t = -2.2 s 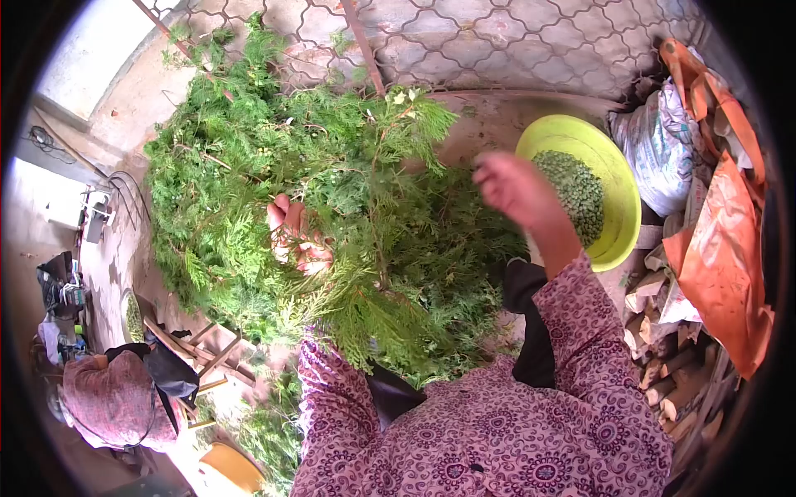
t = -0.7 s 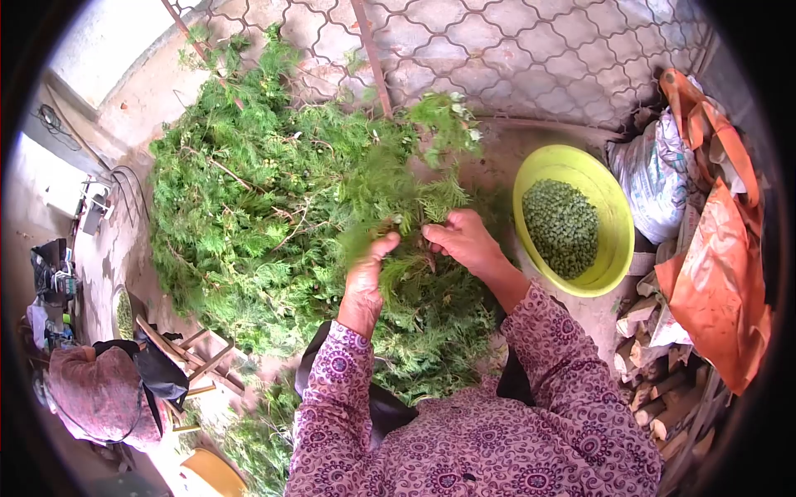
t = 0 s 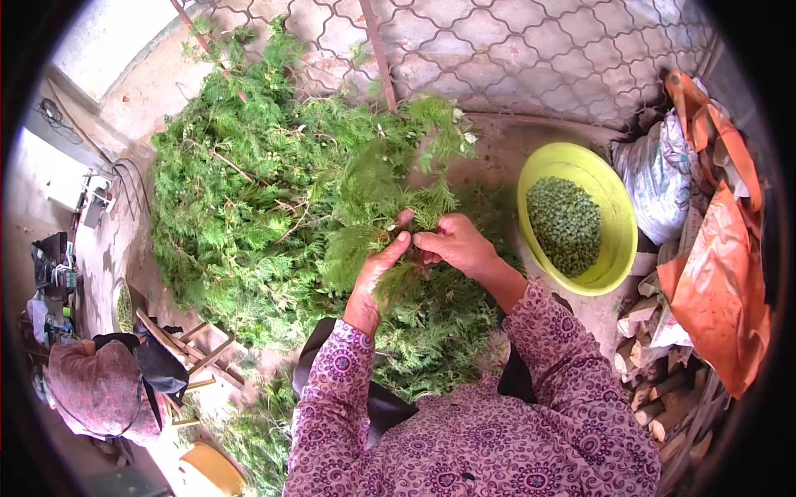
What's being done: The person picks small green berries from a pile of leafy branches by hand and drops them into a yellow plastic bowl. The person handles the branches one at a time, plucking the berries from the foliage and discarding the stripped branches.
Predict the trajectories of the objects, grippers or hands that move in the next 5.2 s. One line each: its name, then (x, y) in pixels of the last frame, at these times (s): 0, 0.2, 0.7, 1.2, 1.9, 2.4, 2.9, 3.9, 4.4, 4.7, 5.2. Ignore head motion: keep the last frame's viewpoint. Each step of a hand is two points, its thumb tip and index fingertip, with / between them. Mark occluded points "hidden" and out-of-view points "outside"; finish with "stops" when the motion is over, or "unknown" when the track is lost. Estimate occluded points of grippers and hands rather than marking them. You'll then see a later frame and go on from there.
leafy cypress branch with berries: (392, 205) (385, 209) (386, 231) (382, 238) (358, 229) (363, 243) (357, 234) (396, 212) (402, 215) (385, 233) (383, 225)
left hand: (401, 234)/(412, 220) (399, 236)/(408, 221) (392, 253)/(411, 245) (410, 274)/(410, 263) (375, 228)/(383, 227) (375, 228)/(377, 227) (370, 226)/(374, 225) (420, 250)/(422, 237) (357, 223)/(351, 217) (388, 231)/(394, 228) (380, 228)/(387, 222)
right hand: (416, 233)/(421, 243) (415, 242)/(424, 247) (420, 259)/(416, 243) (418, 268)/(421, 264) (437, 240)/(436, 238) (395, 263)/(400, 257) (412, 264)/(411, 265) (441, 235)/(443, 227) (438, 235)/(455, 239) (417, 276)/(433, 270) (430, 275)/(432, 261)

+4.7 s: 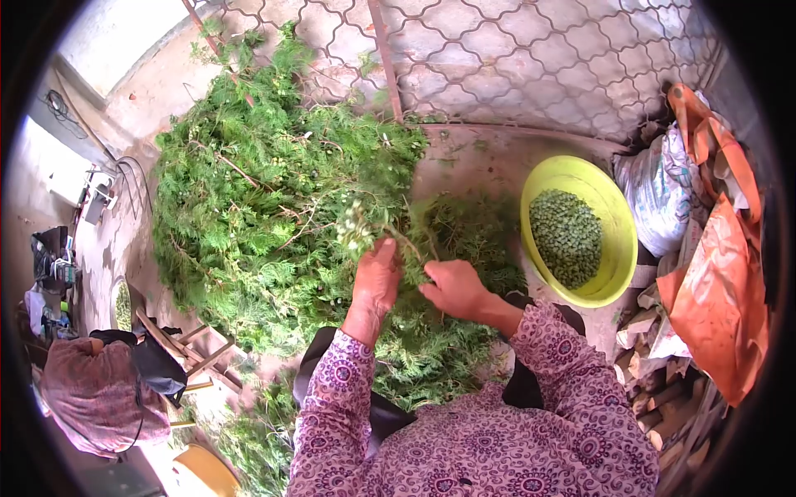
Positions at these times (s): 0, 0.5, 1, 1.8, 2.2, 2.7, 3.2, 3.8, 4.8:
leafy cypress branch with berries: (392, 242) (390, 235) (411, 243) (411, 249) (420, 249) (422, 254) (420, 260) (419, 251) (421, 263)
left hand: (394, 241)/(400, 238) (387, 238)/(394, 232) (421, 269)/(430, 264) (407, 247)/(411, 255) (419, 253)/(422, 255) (422, 256)/(423, 257) (427, 264)/(430, 267) (413, 255)/(415, 258) (422, 268)/(412, 263)
right hand: (422, 286)/(438, 280) (435, 285)/(438, 272) (428, 265)/(432, 255) (471, 242)/(469, 241) (463, 238)/(463, 234) (449, 250)/(448, 252) (458, 242)/(455, 247) (455, 259)/(452, 249) (453, 282)/(457, 295)

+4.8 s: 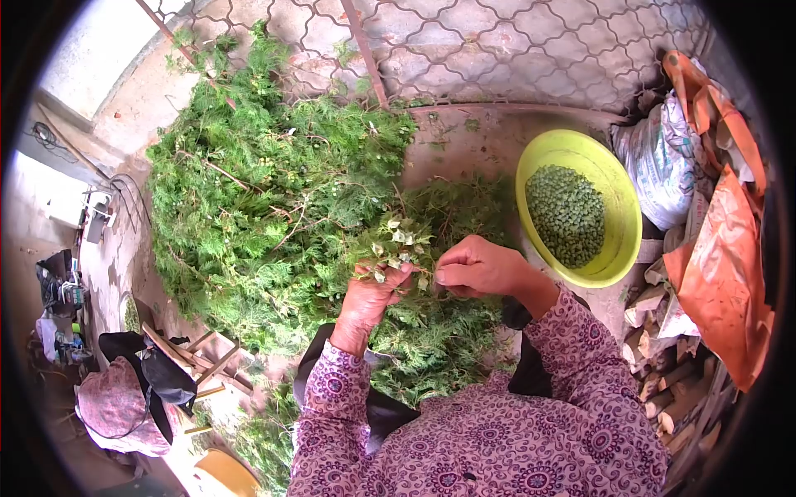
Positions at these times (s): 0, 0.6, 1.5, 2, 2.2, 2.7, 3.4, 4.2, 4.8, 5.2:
leafy cypress branch with berries: (405, 258) (391, 249) (393, 249) (400, 246) (413, 244) (427, 251) (418, 258) (425, 266) (432, 273) (439, 289)
left hand: (407, 265)/(398, 259) (385, 244)/(387, 253) (382, 239)/(391, 245) (401, 243)/(403, 247) (403, 250)/(409, 255) (420, 255)/(420, 258) (429, 273)/(433, 269) (424, 264)/(429, 271) (436, 276)/(423, 284) (432, 281)/(429, 288)
right hand: (438, 280)/(444, 292) (429, 260)/(430, 264) (435, 258)/(430, 251) (424, 257)/(423, 256) (435, 260)/(433, 265) (563, 173)/(571, 150) (430, 271)/(434, 250) (431, 262)/(441, 250) (444, 261)/(444, 249) (451, 250)/(445, 252)

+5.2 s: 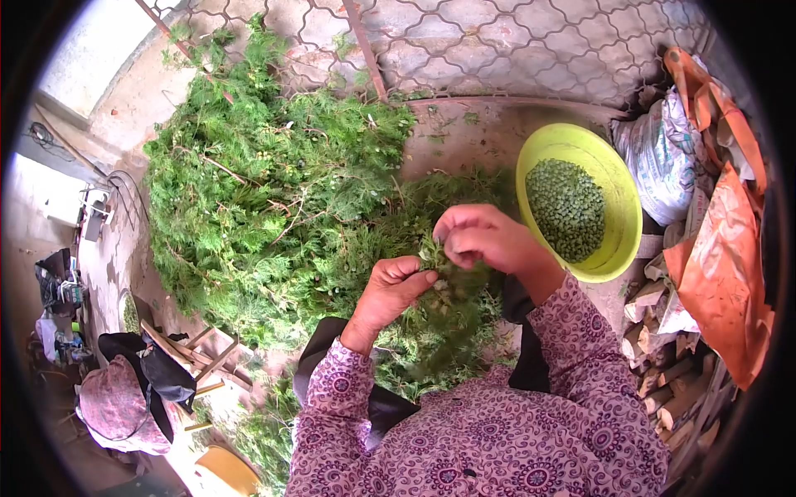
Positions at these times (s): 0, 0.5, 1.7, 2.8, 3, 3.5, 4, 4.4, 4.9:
leafy cypress branch with berries: (440, 283) (436, 282) (443, 284) (435, 277) (435, 280) (444, 275) (438, 281) (440, 289) (428, 269)
left hand: (433, 275)/(430, 282) (427, 273)/(433, 269) (435, 276)/(440, 280) (423, 252)/(420, 261) (423, 256)/(420, 263) (430, 267)/(433, 260) (431, 271)/(434, 266) (434, 296)/(436, 282) (404, 254)/(383, 263)
right hand: (453, 243)/(446, 246) (436, 263)/(437, 256) (439, 252)/(434, 252) (432, 269)/(434, 247) (433, 265)/(432, 251) (452, 226)/(450, 225) (434, 266)/(436, 260) (432, 254)/(430, 263) (458, 210)/(459, 216)

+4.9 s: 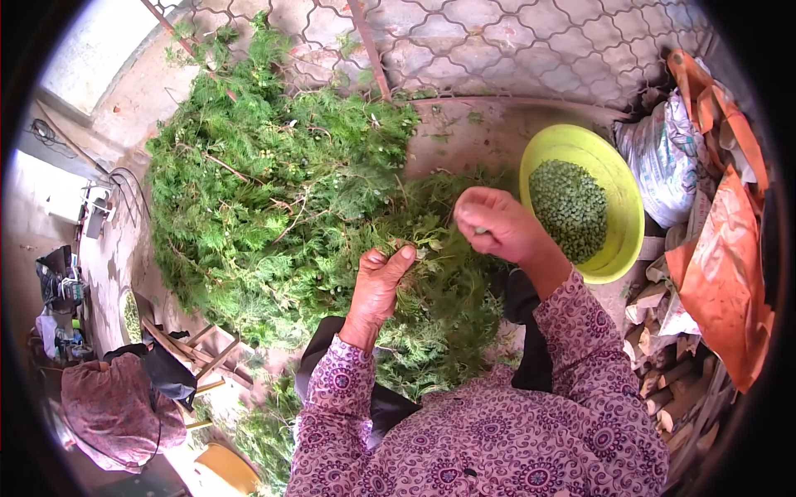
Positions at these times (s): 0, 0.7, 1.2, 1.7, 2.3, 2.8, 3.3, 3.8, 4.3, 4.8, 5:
leafy cypress branch with berries: (433, 268) (450, 294) (430, 270) (468, 322) (485, 326) (518, 334) (521, 329) (537, 341) (519, 333) (538, 336) (523, 331)
left hand: (408, 253)/(387, 262) (422, 279)/(420, 265) (407, 253)/(397, 256) (448, 309)/(445, 305) (469, 326)/(457, 324) (505, 331)/(493, 327) (498, 336)/(493, 345) (500, 351)/(515, 352) (499, 328)/(494, 329) (435, 364)/(467, 375) (405, 390)/(436, 406)
right hand: (464, 210)/(464, 216) (459, 276)/(470, 289) (461, 230)/(453, 240) (461, 315)/(468, 314) (520, 311)/(515, 312) (533, 326)/(530, 330) (541, 325)/(529, 319) (547, 339)/(543, 338) (526, 330)/(524, 337) (630, 201)/(627, 198) (639, 198)/(637, 193)

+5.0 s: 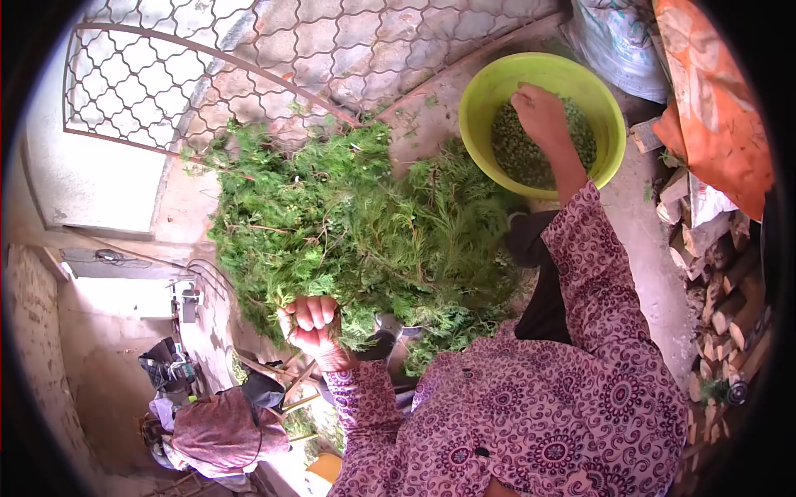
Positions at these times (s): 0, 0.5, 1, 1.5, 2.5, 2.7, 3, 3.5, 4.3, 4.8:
leafy cypress branch with berries: (386, 267) (321, 326) hidden hidden hidden hidden hidden hidden hidden hidden
small leafy cypress branch: hidden hidden hidden hidden (401, 255) (374, 255) (372, 236) (325, 230) stops
left hand: (280, 307)/(290, 313) (228, 322)/(228, 320) (270, 464)/(265, 469) (339, 334)/(331, 324) (386, 267)/(389, 265) (351, 258)/(354, 260) (351, 242)/(354, 243) (319, 229)/(333, 222) (322, 226)/(330, 220) (329, 227)/(333, 220)
right hand: (516, 93)/(519, 90) (502, 107)/(510, 114) (478, 130)/(487, 131) (445, 150)/(459, 151) (434, 170)/(443, 163) (428, 174)/(437, 167) (399, 193)/(405, 185) (349, 201)/(352, 198) (334, 233)/(327, 226) (343, 230)/(341, 223)

